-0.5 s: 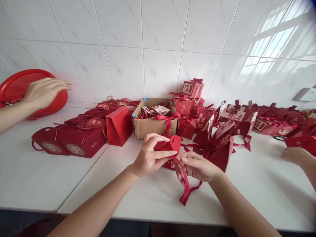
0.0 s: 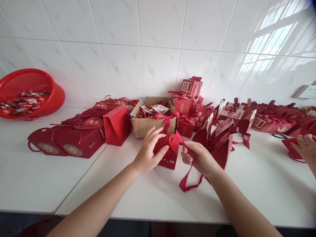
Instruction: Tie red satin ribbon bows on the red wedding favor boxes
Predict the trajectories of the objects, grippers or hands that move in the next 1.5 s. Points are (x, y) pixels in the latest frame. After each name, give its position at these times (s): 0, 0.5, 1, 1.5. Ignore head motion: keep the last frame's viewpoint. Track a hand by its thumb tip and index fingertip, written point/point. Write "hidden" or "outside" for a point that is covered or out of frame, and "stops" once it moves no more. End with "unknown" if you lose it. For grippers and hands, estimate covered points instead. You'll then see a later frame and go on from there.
small red favor box with rounded flaps: (167, 152) (169, 155) (169, 156) (169, 159)
left hand: (167, 146)/(167, 138) (162, 147)/(172, 141) stops
right hand: (185, 142)/(186, 154) (186, 145)/(193, 155) (187, 145)/(194, 155) (180, 146)/(185, 157)

